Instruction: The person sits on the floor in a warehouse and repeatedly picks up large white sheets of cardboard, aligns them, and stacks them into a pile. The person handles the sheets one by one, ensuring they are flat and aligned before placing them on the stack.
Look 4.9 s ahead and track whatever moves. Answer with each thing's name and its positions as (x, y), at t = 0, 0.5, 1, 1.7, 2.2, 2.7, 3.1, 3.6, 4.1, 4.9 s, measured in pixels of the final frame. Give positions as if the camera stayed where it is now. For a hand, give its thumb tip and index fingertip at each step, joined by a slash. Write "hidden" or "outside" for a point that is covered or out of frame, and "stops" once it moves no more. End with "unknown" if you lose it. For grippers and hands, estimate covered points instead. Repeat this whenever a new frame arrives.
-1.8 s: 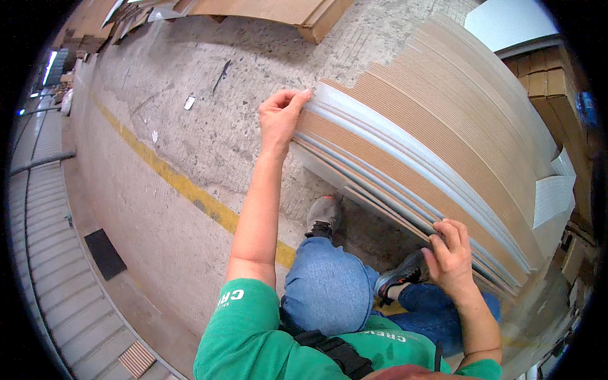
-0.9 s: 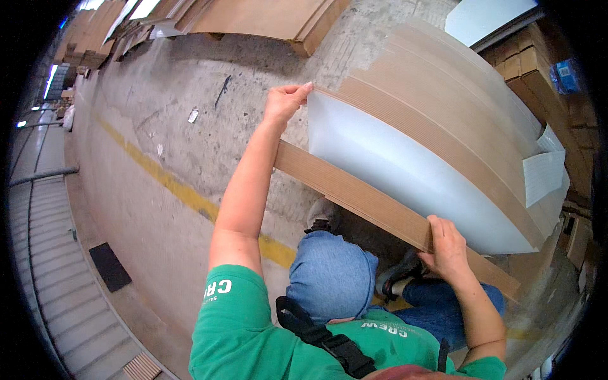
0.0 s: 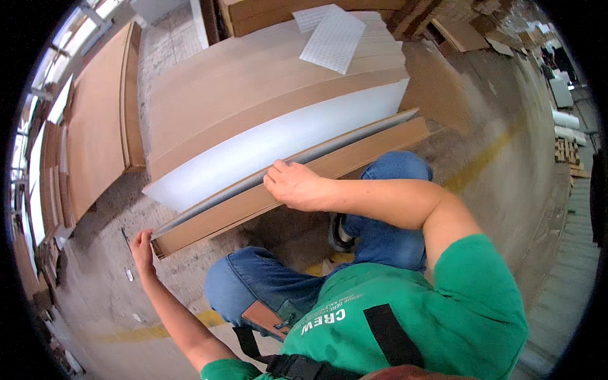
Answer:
bundle of white cardboard sheets: (285, 190) (294, 164) (299, 163) (283, 193) (271, 201) (264, 195) (256, 207) (203, 218) (107, 355) (46, 280)
left hand: (147, 231)/(151, 230) (141, 233)/(149, 226) (131, 249)/(148, 230) (159, 248)/(168, 235) (160, 243)/(170, 231) (166, 238)/(178, 235) (160, 236)/(165, 231) (118, 300)/(128, 294) unknown
right hand: (288, 195)/(276, 180) (467, 123)/(461, 124) (425, 122)/(413, 122) (413, 121)/(400, 120) (420, 127)/(408, 125) (411, 125)/(400, 125) (416, 122)/(405, 123) (430, 77)/(414, 82) outside (80, 43)/(90, 66)

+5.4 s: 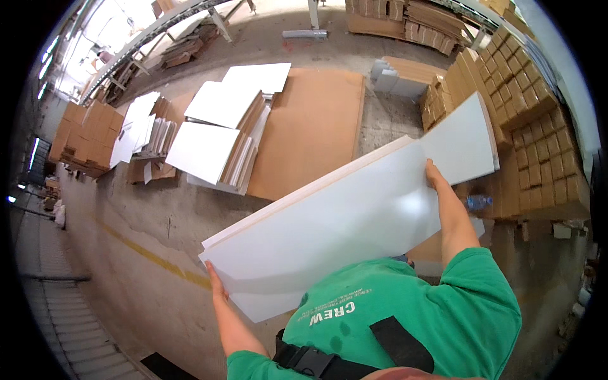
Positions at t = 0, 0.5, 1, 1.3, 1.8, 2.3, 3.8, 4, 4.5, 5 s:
bundle of white cardboard sheets: (328, 226) (346, 165) (353, 127) (357, 98) (352, 88) (342, 105) (343, 101) (343, 100) (343, 100) (342, 114)
left hand: (208, 262)/(220, 259) (229, 197)/(245, 202) (256, 168)/(269, 176) (282, 149)/(293, 164) (301, 149)/(311, 163) (307, 155)/(316, 165) (314, 105)/(310, 113) (316, 103)/(312, 113) (315, 105)/(314, 114) (310, 117)/(307, 123)
right hand: (429, 158)/(423, 165) (430, 107)/(424, 116) (411, 68)/(414, 75) (389, 55)/(394, 63) (363, 44)/(370, 49) (343, 63)/(348, 68) (360, 100)/(365, 114) (360, 99)/(364, 113) (364, 103)/(364, 116) (364, 102)/(369, 113)

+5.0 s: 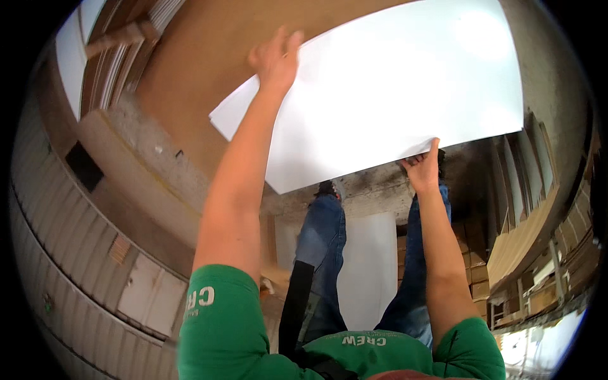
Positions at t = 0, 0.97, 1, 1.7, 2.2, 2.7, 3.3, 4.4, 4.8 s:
bundle of white cardboard sheets: (380, 90) (334, 100) (334, 100) (356, 97) stops
left hand: (291, 43)/(280, 40) (275, 177)/(291, 172) (275, 179)/(290, 174) (275, 282)/(295, 267) (297, 324)/(317, 316) (250, 316)/(263, 309) (216, 297)/(222, 289) (209, 308)/(204, 303) (205, 294)/(202, 292)
right hand: (435, 140)/(417, 143) (401, 131)/(401, 145) (403, 132)/(407, 146) (336, 241)/(359, 228) (407, 205)/(429, 179) (198, 233)/(203, 217) (134, 250)/(132, 245) (214, 313)/(211, 312) (230, 312)/(230, 313)

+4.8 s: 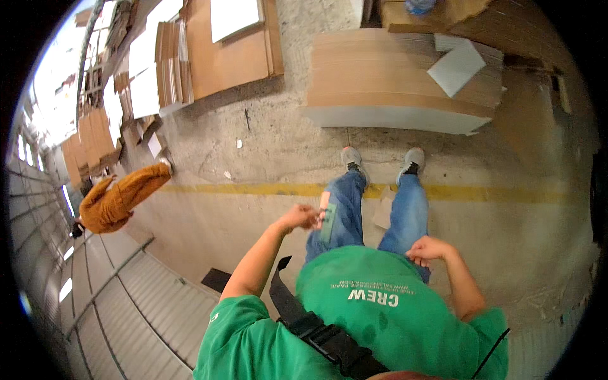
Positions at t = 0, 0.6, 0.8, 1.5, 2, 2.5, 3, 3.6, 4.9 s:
bundle of white cardboard sheets: (399, 112) (399, 112) (399, 112) (383, 101) (380, 102) (378, 102) (383, 107) stops
left hand: (319, 207)/(318, 215) (294, 106)/(296, 105) (296, 105)/(297, 103) (309, 102)/(307, 104) (310, 105)/(308, 108) (309, 111)/(307, 112) (310, 102)/(308, 104) (309, 107)/(308, 109) (308, 104)/(305, 102)
right hand: (410, 251)/(415, 257) (399, 107)/(398, 103) (401, 109)/(399, 102) (402, 118)/(399, 108) (403, 118)/(400, 108) (398, 116)/(393, 104) (399, 123)/(396, 117) (398, 122)/(395, 116) (400, 120)/(391, 112)

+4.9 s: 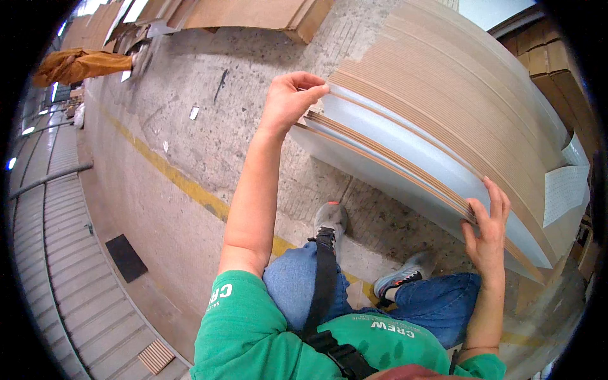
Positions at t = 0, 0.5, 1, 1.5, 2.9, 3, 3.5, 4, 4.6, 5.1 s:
left hand: (326, 88)/(322, 84) (329, 79)/(322, 88) (329, 79)/(323, 92) (329, 82)/(324, 83) (332, 78)/(323, 86) (332, 78)/(323, 84) (327, 82)/(324, 84) (327, 76)/(325, 86) (338, 74)/(332, 77) (330, 76)/(329, 72)

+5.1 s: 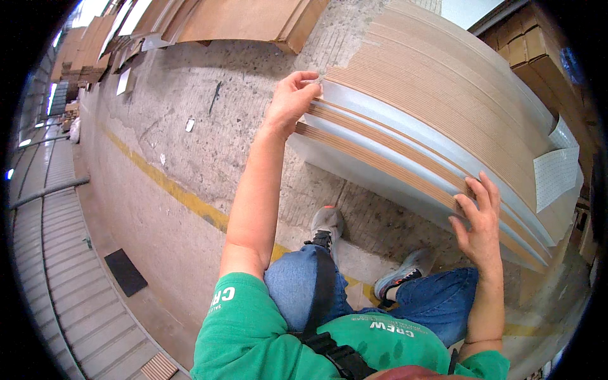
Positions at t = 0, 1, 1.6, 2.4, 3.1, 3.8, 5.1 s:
bundle of white cardboard sheets: (410, 159) (411, 157) (412, 155) (415, 153) (413, 159) (462, 225) (464, 241)
left hand: (320, 83)/(319, 80) (322, 76)/(321, 82) (326, 78)/(323, 82) (333, 72)/(326, 82) (321, 81)/(320, 83) (299, 110)/(291, 121) (254, 91)/(281, 95)
right hand: (461, 220)/(463, 200) (459, 223)/(462, 202) (458, 223)/(463, 199) (456, 224)/(462, 200) (451, 230)/(456, 204) (459, 241)/(462, 235) (517, 283)/(513, 269)

